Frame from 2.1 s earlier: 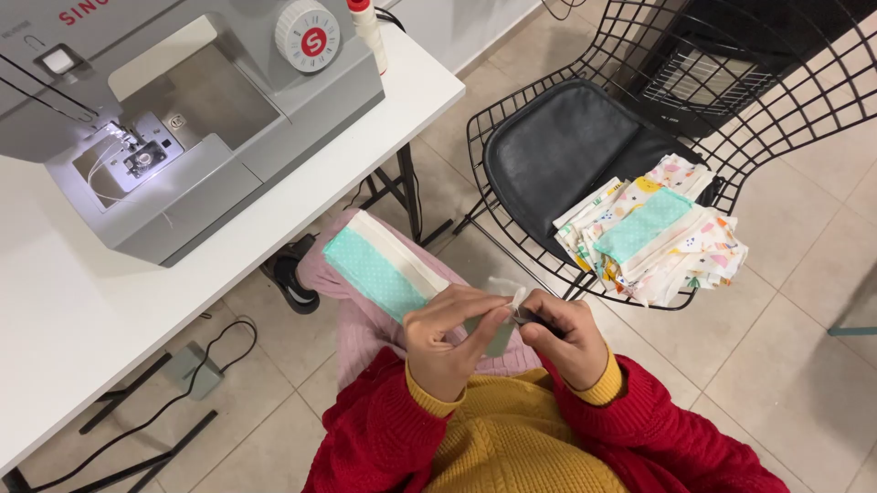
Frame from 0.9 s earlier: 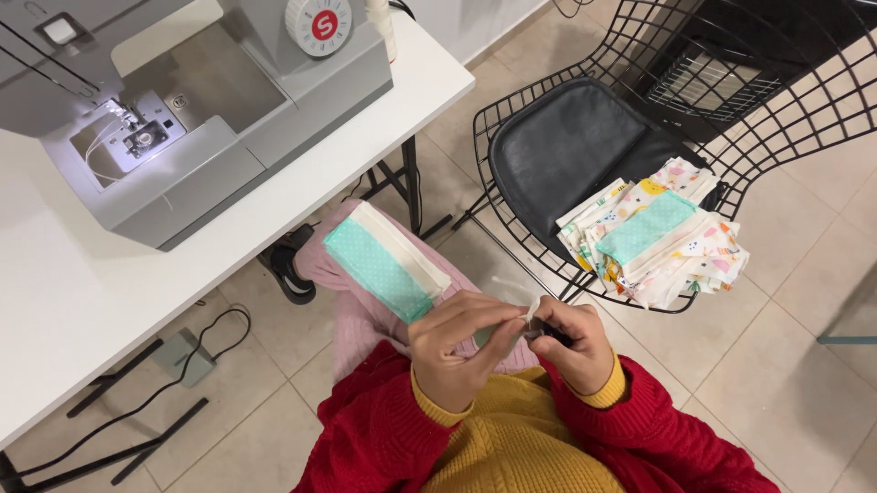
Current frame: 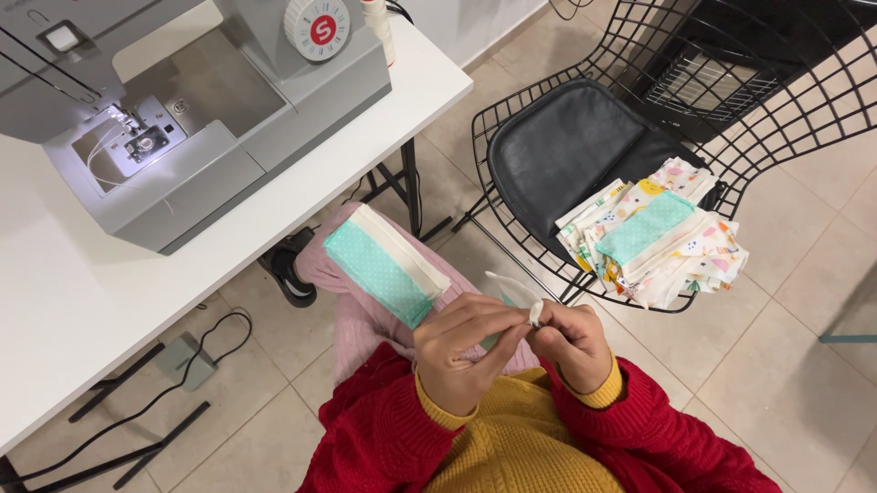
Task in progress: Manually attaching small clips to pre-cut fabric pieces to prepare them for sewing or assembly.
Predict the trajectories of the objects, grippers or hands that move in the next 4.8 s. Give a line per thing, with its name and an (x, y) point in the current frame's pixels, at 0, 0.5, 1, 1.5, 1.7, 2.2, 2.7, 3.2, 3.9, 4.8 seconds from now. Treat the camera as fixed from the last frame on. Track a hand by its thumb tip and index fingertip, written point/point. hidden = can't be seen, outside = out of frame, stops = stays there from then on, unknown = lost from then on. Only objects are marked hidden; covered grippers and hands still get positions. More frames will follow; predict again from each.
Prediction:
dark thread snips: (543, 326) (543, 326) (581, 315) (466, 282) (460, 283) (619, 248) (658, 235) (557, 348) (569, 297) (541, 314)
teal and white fabric piece: (513, 310) (514, 310) (487, 330) (397, 274) (395, 273) (390, 259) (405, 263) stops
teal and white fabric piece: (652, 236) (652, 236) (652, 236) (652, 236) (652, 236) (650, 213) (659, 209) (519, 295) (531, 300) (533, 309)
left hand: (522, 324)/(521, 309) (523, 323)/(525, 311) (502, 316)/(499, 309) (358, 231)/(355, 226) (358, 227)/(351, 222) (436, 268)/(409, 226) (500, 300)/(512, 282) (505, 260)/(524, 242) (514, 296)/(515, 285) (500, 290)/(505, 285)
right hand: (541, 329)/(531, 340) (543, 327)/(535, 340) (546, 349)/(553, 303) (449, 300)/(456, 294) (443, 296)/(459, 288) (599, 254)/(616, 239) (653, 240)/(659, 229) (553, 354)/(535, 323) (535, 296)/(543, 291) (521, 322)/(525, 313)

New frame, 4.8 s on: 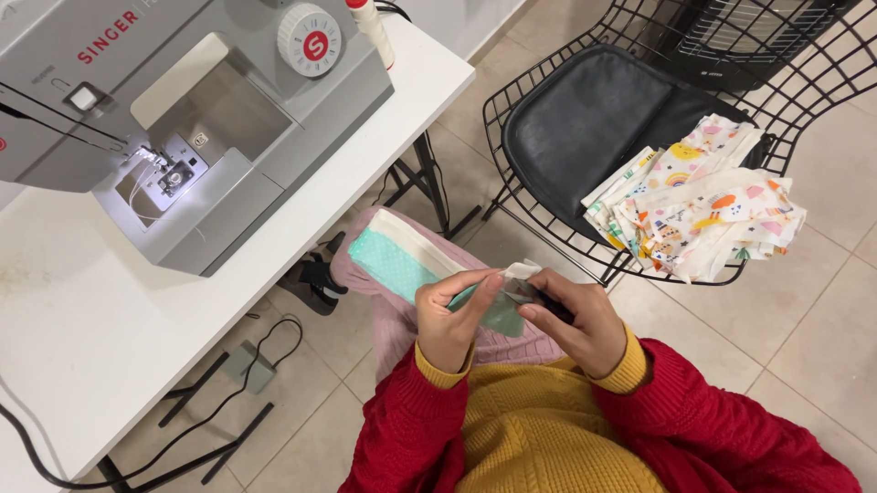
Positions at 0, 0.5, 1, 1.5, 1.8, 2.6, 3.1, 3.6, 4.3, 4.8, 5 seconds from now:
dark thread snips: (544, 300) (542, 295) (535, 290) (539, 292) (536, 290) (539, 295) (542, 294) (571, 277) (552, 279) (558, 290) (585, 293)
teal and white fabric piece: (500, 301) (503, 303) (502, 307) (506, 306) (509, 307) (512, 308) (518, 310) (517, 325) (520, 329) (522, 316) (525, 309)
left hand: (496, 280)/(503, 274) (508, 288)/(511, 278) (509, 291)/(511, 283) (512, 291)/(515, 281) (516, 293)/(518, 285) (518, 294)/(520, 282) (517, 296)/(520, 285) (512, 293)/(514, 288) (526, 305)/(517, 302) (511, 297)/(512, 284) (515, 300)/(513, 287)
right hand: (523, 310)/(528, 300) (530, 302)/(531, 311) (533, 295)/(536, 313) (536, 300)/(537, 313) (537, 296)/(540, 313) (538, 299)/(543, 313) (536, 298)/(536, 312) (544, 285)/(539, 269) (536, 288)/(531, 268) (535, 307)/(550, 284) (540, 299)/(552, 279)

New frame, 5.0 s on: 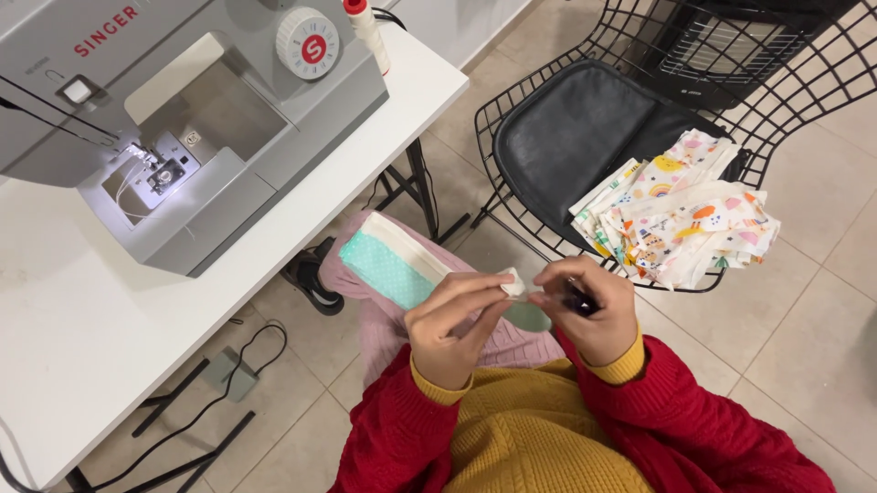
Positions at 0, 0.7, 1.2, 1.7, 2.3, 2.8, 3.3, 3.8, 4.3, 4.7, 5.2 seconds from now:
dark thread snips: (575, 296) (566, 301) (543, 308) (541, 309) (547, 307) (548, 301) (540, 300) (573, 262) (551, 284) (562, 274) (575, 284)
teal and white fabric piece: (521, 305) (515, 326) (507, 338) (509, 338) (510, 334) (513, 332) (515, 338) (485, 296) (515, 312) (520, 313) (509, 283)
left hand: (508, 301)/(506, 288) (517, 312)/(510, 291) (507, 307)/(506, 297) (511, 308)/(509, 299) (515, 306)/(513, 297) (521, 303)/(519, 295) (503, 313)/(502, 302) (423, 285)/(421, 279) (520, 301)/(508, 263) (499, 297)/(496, 285) (484, 294)/(489, 288)
right hand: (532, 302)/(543, 282) (530, 307)/(536, 298) (524, 320)/(534, 312) (525, 315)/(534, 315) (531, 310)/(539, 314) (537, 303)/(543, 312) (539, 325)/(507, 304) (549, 285)/(546, 278) (523, 299)/(523, 274) (529, 291)/(529, 279) (552, 291)/(545, 270)

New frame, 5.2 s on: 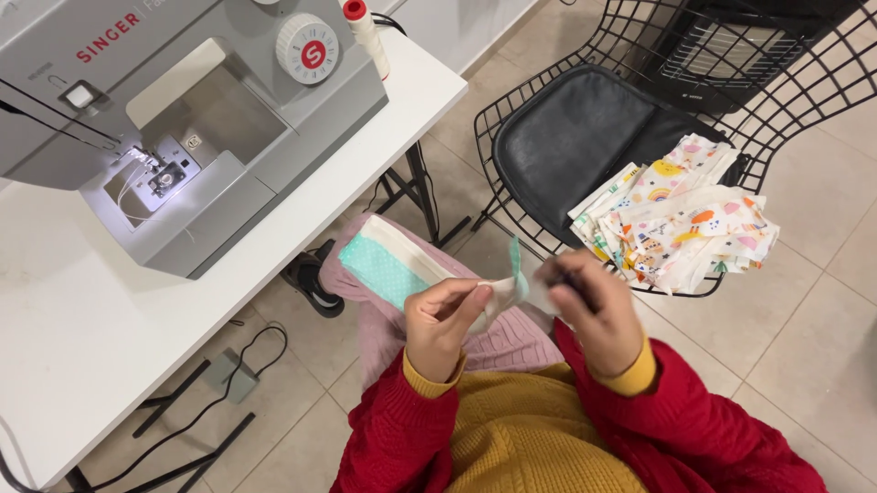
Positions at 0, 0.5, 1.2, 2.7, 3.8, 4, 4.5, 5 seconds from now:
dark thread snips: (575, 285) (523, 299) (527, 286) (521, 295) (520, 289) (521, 290) (534, 299) (549, 277)
teal and white fabric piece: (510, 283) (511, 275) (516, 275) (510, 266) (523, 270) (523, 269) (521, 272) (496, 335)
left hand: (484, 294)/(490, 288) (492, 297)/(497, 282) (496, 288)/(499, 280) (482, 281)/(491, 271) (501, 291)/(505, 277) (502, 289)/(506, 275) (498, 286)/(503, 274) (476, 349)/(468, 315)
right hand: (552, 291)/(545, 271) (508, 309)/(517, 301) (523, 292)/(514, 294) (508, 304)/(515, 312) (531, 294)/(523, 319) (532, 295)/(519, 316) (548, 308)/(538, 315) (525, 294)/(534, 283)

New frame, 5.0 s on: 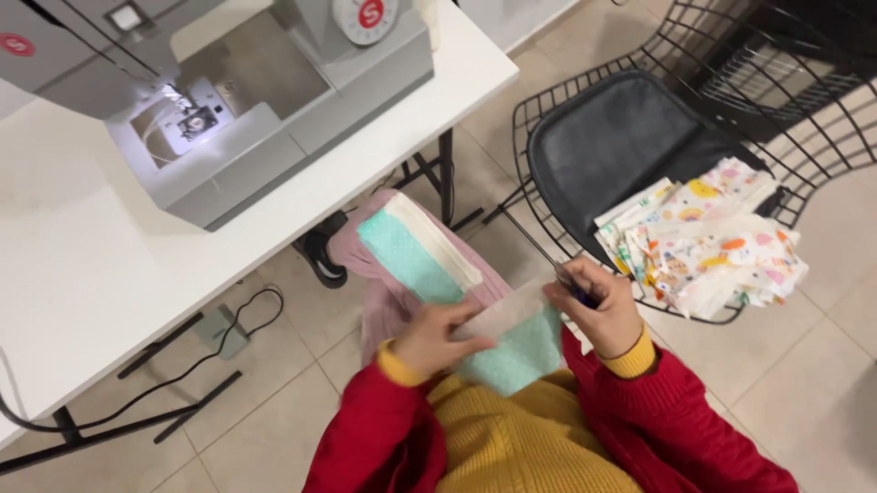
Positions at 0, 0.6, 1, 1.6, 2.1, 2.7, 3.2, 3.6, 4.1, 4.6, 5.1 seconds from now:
dark thread snips: (574, 286) (482, 298) (593, 248) (704, 248) (587, 330) (615, 262) (640, 255) (560, 313) (553, 310) stops
teal and white fabric piece: (513, 337) (428, 265) (411, 248) stops
white fabric piece with colorful print: (726, 249) (726, 249) (726, 249) (691, 250) (523, 292) (549, 286) (558, 273) (542, 277) (559, 286) (563, 291) (565, 293)
left hand: (489, 348)/(485, 313) (403, 223)/(393, 206) (460, 253)/(439, 209) (494, 280)/(478, 224) (505, 250)/(532, 245) (545, 310)/(547, 302) (521, 284)/(521, 273) (517, 287)/(518, 279) (530, 297)/(534, 288) (540, 305)/(545, 291) (540, 308)/(547, 294)
right hand: (547, 300)/(557, 290) (468, 303)/(478, 301) (592, 256)/(589, 249) (684, 239)/(696, 239) (574, 336)/(566, 319) (572, 272)/(586, 279) (591, 266)/(591, 257) (545, 318)/(544, 307) (546, 321)/(547, 321) (564, 315)/(540, 319) (562, 320)/(541, 327)

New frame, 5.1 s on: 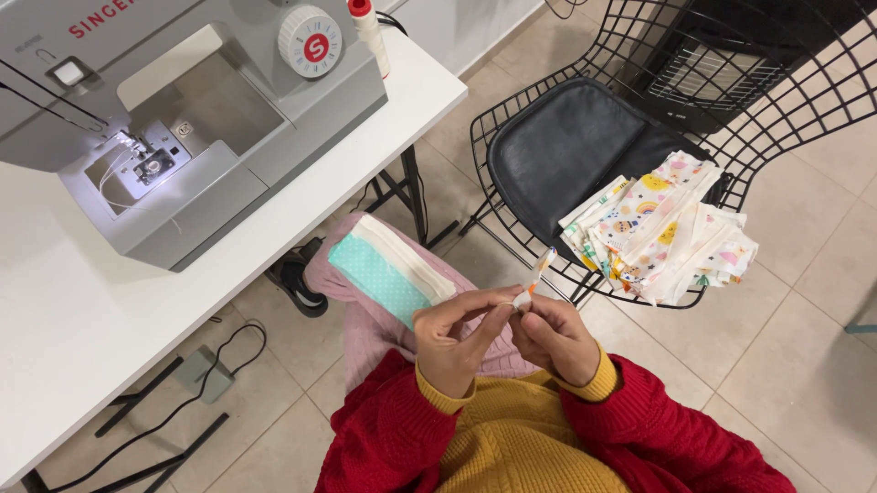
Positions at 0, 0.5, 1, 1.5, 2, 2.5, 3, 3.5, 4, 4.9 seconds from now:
dark thread snips: (521, 312) (525, 310) (561, 311) (645, 255) (551, 291) (551, 290) (536, 305) (528, 308) (534, 299) (531, 315)
white fabric piece with colorful print: (529, 290) (535, 290) (516, 299) (543, 284) (506, 334) (506, 333) (494, 326) (498, 336) (499, 331) (494, 328)
left hand: (506, 307)/(510, 293) (514, 311)/(515, 294) (514, 309)/(515, 296) (493, 305)/(483, 293) (514, 307)/(491, 287) (496, 306)/(496, 298) (490, 306)/(489, 296) (502, 316)/(499, 305) (501, 308)/(500, 298) (494, 303)/(495, 294)
right hand: (532, 317)/(515, 326) (537, 312)/(524, 329) (524, 325)/(536, 282) (619, 245)/(626, 241) (520, 299)/(522, 298) (525, 295)/(523, 300) (528, 306)/(526, 290) (511, 316)/(516, 306) (522, 305)/(525, 304) (512, 325)/(528, 318)

